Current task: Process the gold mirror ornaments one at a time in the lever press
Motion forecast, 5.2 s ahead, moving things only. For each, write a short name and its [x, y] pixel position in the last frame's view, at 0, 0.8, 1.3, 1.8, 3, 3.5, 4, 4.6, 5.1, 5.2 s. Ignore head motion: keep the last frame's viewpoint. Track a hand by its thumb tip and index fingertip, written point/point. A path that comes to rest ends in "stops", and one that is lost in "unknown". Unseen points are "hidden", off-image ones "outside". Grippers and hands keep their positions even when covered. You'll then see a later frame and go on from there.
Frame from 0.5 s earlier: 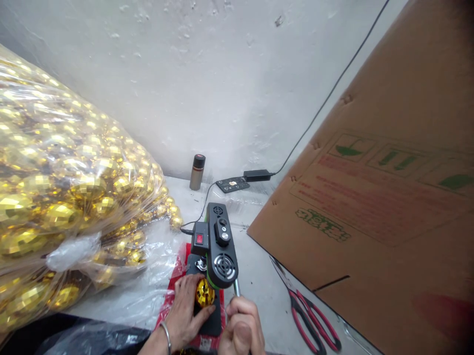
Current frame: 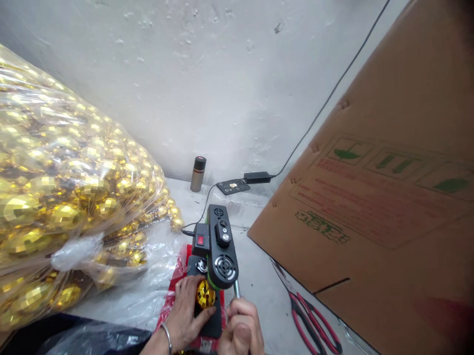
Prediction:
gold mirror ball ornament: [206, 294] [196, 338] hidden hidden hidden hidden hidden hidden hidden hidden
gold mirror ball ornament: hidden hidden hidden [174, 239] [204, 293] stops
metal press lever with black grip: [240, 309] hidden hidden [243, 314] [251, 326] [244, 321] [243, 318] stops
left hand: [211, 305]/[206, 282] [193, 340]/[192, 310] unknown

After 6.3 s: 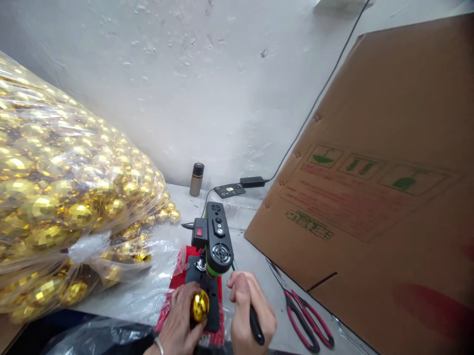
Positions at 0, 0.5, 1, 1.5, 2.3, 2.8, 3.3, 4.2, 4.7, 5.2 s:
gold mirror ball ornament: hidden hidden [148, 263] [161, 278] [182, 285] [190, 322] [190, 342] [182, 297] [203, 284] [206, 282]
metal press lever with black grip: [247, 301] [239, 307] [240, 309] [244, 305] stops
left hand: [203, 321]/[201, 296] [153, 252]/[149, 260] [151, 270]/[151, 256] [162, 271]/[160, 265] [177, 280]/[181, 274] [183, 310]/[189, 310] [182, 321]/[185, 318] [181, 296]/[182, 287] [206, 302]/[200, 278] [209, 300]/[206, 283]
right hand: [239, 283]/[227, 299] [236, 290]/[222, 308] [234, 291]/[221, 306] [238, 284]/[226, 302] [228, 287]/[230, 283] [200, 338]/[193, 334] [208, 328]/[199, 343] unknown

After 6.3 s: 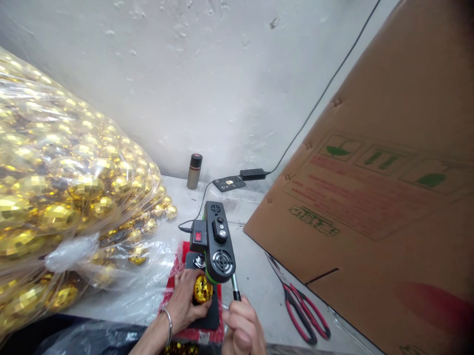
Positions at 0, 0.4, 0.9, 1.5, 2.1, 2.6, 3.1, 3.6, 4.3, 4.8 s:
gold mirror ball ornament: [203, 289] [202, 289] [201, 291] [199, 295] outside hidden hidden hidden hidden hidden
gold mirror ball ornament: [138, 255] [138, 255] [138, 255] [138, 255] [143, 258] [147, 261] [175, 288] [196, 284] [202, 287] [203, 288]
metal press lever with black grip: [239, 309] [237, 311] [237, 315] [227, 321] [244, 335] [245, 339] [255, 335] [257, 332] [253, 328] [242, 323]
left hand: [207, 301]/[205, 282] [203, 302]/[204, 280] [205, 300]/[205, 279] [205, 297]/[205, 275] [156, 272]/[159, 258] [153, 258]/[151, 258] [173, 277]/[175, 268] [200, 291]/[194, 269] [206, 294]/[199, 274] [206, 294]/[199, 274]
right hand: [238, 331]/[217, 320] [248, 330]/[221, 339] [246, 327]/[221, 337] [227, 328]/[215, 331] [242, 306]/[231, 333] [241, 308]/[231, 336] [248, 292]/[238, 324] [246, 301]/[236, 331] [247, 306]/[233, 336] [243, 323]/[224, 334]

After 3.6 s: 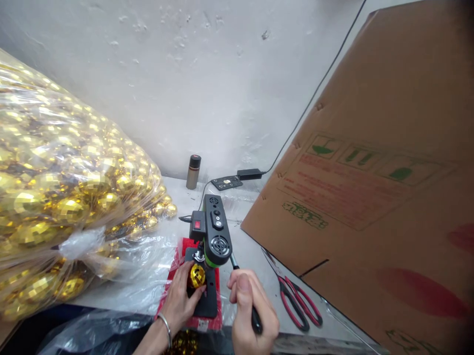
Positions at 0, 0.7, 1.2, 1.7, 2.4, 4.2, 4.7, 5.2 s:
gold mirror ball ornament: hidden hidden hidden hidden hidden hidden [168, 275] [185, 278]
metal press lever with black grip: [245, 292] [243, 294] [236, 297] [235, 296] [235, 297] hidden [247, 287] [246, 288]
right hand: [240, 280]/[232, 305] [241, 285]/[228, 310] [238, 302]/[221, 314] [237, 303]/[219, 316] [235, 306]/[219, 316] unknown

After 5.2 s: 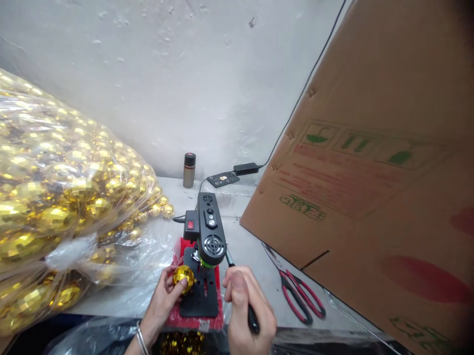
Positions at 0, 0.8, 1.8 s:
gold mirror ball ornament: [184, 279] [201, 279] [203, 281]
metal press lever with black grip: [241, 289] [243, 297] [237, 301]
left hand: [188, 277]/[179, 269] [205, 287]/[199, 270] [206, 291]/[200, 271]
right hand: [236, 276]/[227, 301] [237, 282]/[223, 306] [233, 305]/[216, 318]

